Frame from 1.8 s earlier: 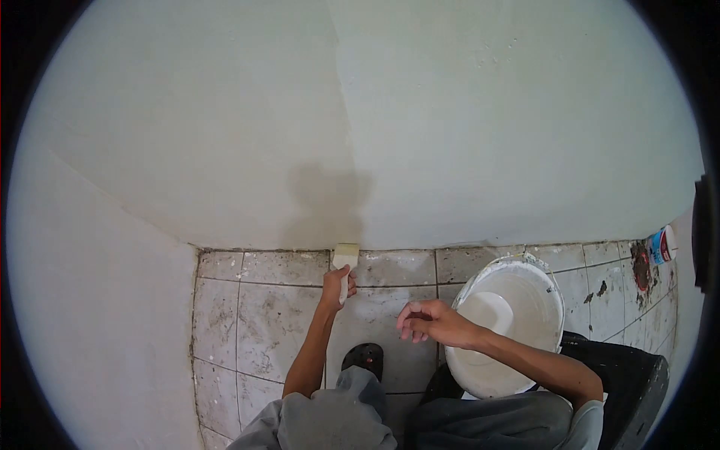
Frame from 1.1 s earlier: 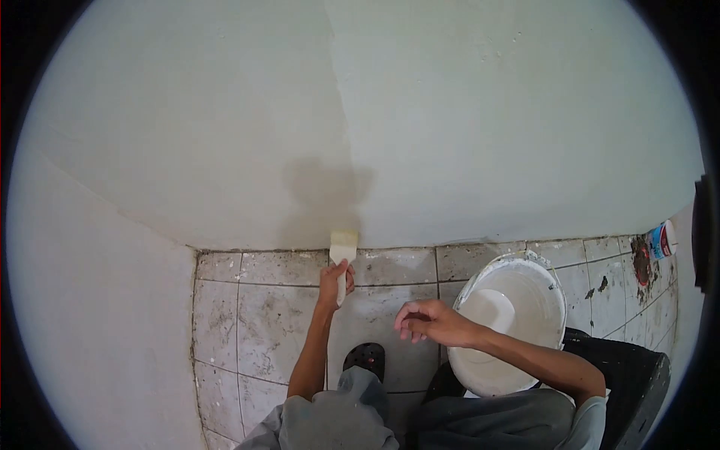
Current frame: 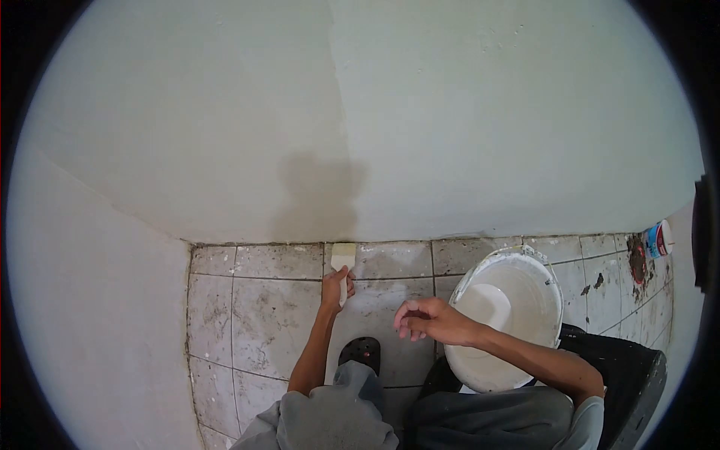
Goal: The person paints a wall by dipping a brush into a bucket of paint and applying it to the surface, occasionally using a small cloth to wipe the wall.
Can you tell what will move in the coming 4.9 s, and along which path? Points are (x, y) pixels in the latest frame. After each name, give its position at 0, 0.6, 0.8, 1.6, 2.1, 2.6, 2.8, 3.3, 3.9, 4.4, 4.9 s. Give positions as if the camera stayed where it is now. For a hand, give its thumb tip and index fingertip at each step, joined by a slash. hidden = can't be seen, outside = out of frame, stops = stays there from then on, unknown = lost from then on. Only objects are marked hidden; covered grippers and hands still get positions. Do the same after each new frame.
white-handled paintbrush: (343, 263) (331, 228) (344, 252) (331, 231) (341, 264) (329, 247) (342, 251) (342, 248) (343, 255) (339, 284) (376, 297)
left hand: (345, 265)/(350, 276) (330, 237)/(342, 253) (346, 254)/(352, 266) (330, 238)/(342, 252) (344, 264)/(350, 275) (329, 252)/(341, 263) (344, 253)/(351, 263) (343, 245)/(349, 258) (344, 256)/(350, 267) (340, 291)/(350, 304) (383, 305)/(391, 302)
right hand: (405, 321)/(397, 326) (404, 319)/(398, 323) (404, 319)/(398, 323) (400, 318)/(395, 322) (402, 319)/(397, 324) (402, 316)/(397, 321) (402, 316)/(395, 321) (405, 317)/(400, 321) (407, 317)/(402, 320) (406, 315)/(400, 320) (408, 320)/(406, 307)

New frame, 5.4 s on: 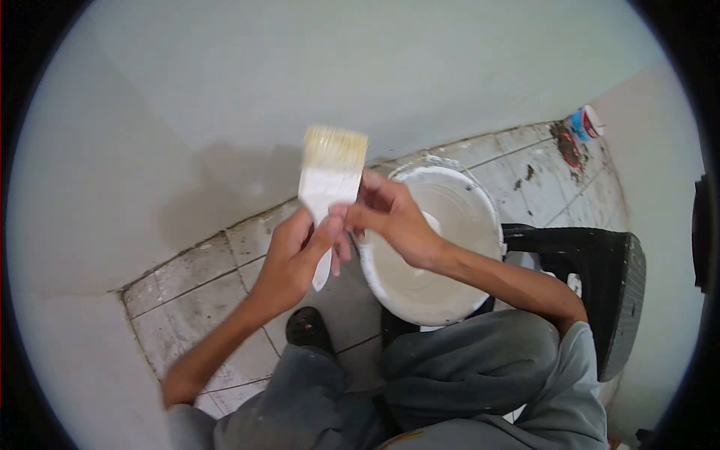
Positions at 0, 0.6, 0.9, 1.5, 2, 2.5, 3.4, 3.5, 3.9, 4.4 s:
white-handled paintbrush: (330, 191) (434, 182) (433, 179) (413, 172) (419, 165) (435, 164) (434, 195) (435, 194) (446, 204) (367, 188)
left hand: (338, 220)/(348, 226) (395, 289)/(394, 292) (389, 320)/(389, 317) (401, 322)/(402, 321) (400, 324)/(397, 323) (403, 329)/(401, 327) (401, 331)/(399, 328) (402, 330)/(399, 327) (403, 330)/(400, 326) (392, 308)/(384, 303)
right hand: (341, 210)/(334, 199) (439, 171)/(443, 175) (449, 171)/(457, 173) (433, 177)/(432, 178) (442, 172)/(441, 173) (455, 165)/(453, 165) (445, 185)/(455, 178) (445, 186)/(455, 183) (447, 194)/(445, 202) (376, 182)/(375, 193)

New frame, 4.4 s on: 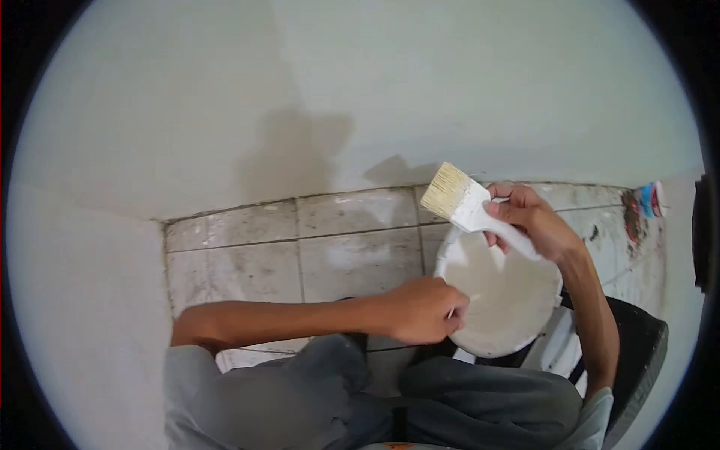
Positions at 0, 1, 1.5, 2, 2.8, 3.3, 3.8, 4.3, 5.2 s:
white-handled paintbrush: (475, 208) (296, 191) (308, 200) (284, 186) (285, 181) (434, 229) (525, 270) (500, 273) (506, 255)
left hand: (457, 328)/(450, 321) (287, 179)/(298, 189) (302, 195)/(311, 204) (275, 175)/(288, 180) (274, 170)/(290, 178) (433, 239)/(442, 236) (450, 271)/(454, 274) (442, 271)/(448, 275) (436, 265)/(444, 271)
right hand: (487, 205)/(479, 215) (405, 269)/(391, 269) (406, 264)/(392, 265) (413, 271)/(399, 272) (410, 273)/(396, 273) (430, 274)/(419, 274) (539, 267)/(549, 265) (521, 271)/(523, 268) (523, 251)/(525, 267)

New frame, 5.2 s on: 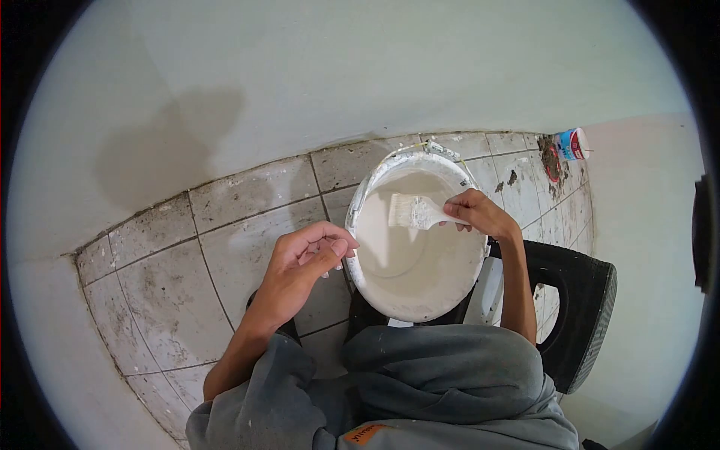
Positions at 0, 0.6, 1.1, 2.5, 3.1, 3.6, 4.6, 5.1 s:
white-handled paintbrush: (423, 213) (418, 214) (405, 204) (428, 208) (277, 188) (208, 209) (194, 198) (131, 180)
left hand: (342, 243)/(354, 247) (344, 245)/(355, 251) (345, 246)/(357, 252) (349, 250)/(358, 252) (284, 214)/(299, 206) (206, 212)/(215, 216) (190, 202)/(201, 209) (126, 192)/(147, 195)
right hand: (442, 206)/(447, 222) (436, 209)/(442, 228) (419, 212)/(422, 230) (443, 210)/(436, 228) (298, 210)/(288, 209) (305, 252)/(289, 248) (306, 267)/(290, 271) (306, 265)/(289, 271)

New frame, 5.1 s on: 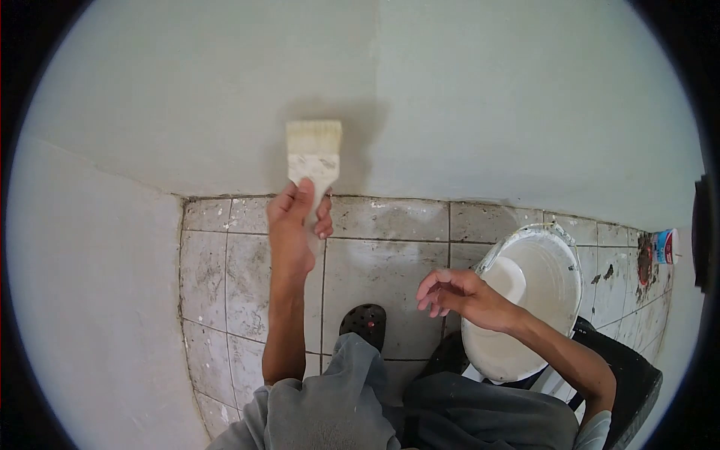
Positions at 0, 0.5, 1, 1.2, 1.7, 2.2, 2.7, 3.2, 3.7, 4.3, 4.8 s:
white-handled paintbrush: (314, 171) (340, 208) (330, 174) (341, 211) (317, 156) (339, 195) (336, 174) (340, 198) (323, 160) (339, 198) (324, 166)
left hand: (307, 179)/(325, 190) (337, 210)/(343, 221) (327, 179)/(338, 188) (340, 214)/(345, 225) (309, 165)/(326, 175) (336, 196)/(344, 207) (330, 179)/(339, 189) (335, 199)/(342, 211) (314, 167)/(333, 181) (336, 200)/(341, 211) (319, 172)/(333, 183)

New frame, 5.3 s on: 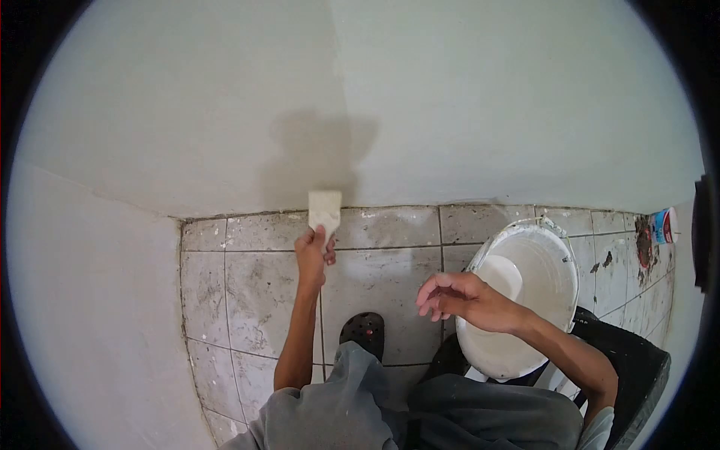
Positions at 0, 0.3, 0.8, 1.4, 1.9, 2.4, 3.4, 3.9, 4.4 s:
white-handled paintbrush: (324, 217) (332, 199) (327, 199) (331, 215) (304, 182) (326, 214) (326, 210) (313, 204) (317, 206)
left hand: (321, 222)/(329, 233) (328, 201)/(335, 212) (322, 205)/(330, 216) (327, 220)/(332, 233) (297, 189)/(311, 199) (322, 222)/(327, 235) (323, 213)/(327, 228) (316, 217)/(315, 223) (321, 213)/(321, 222)

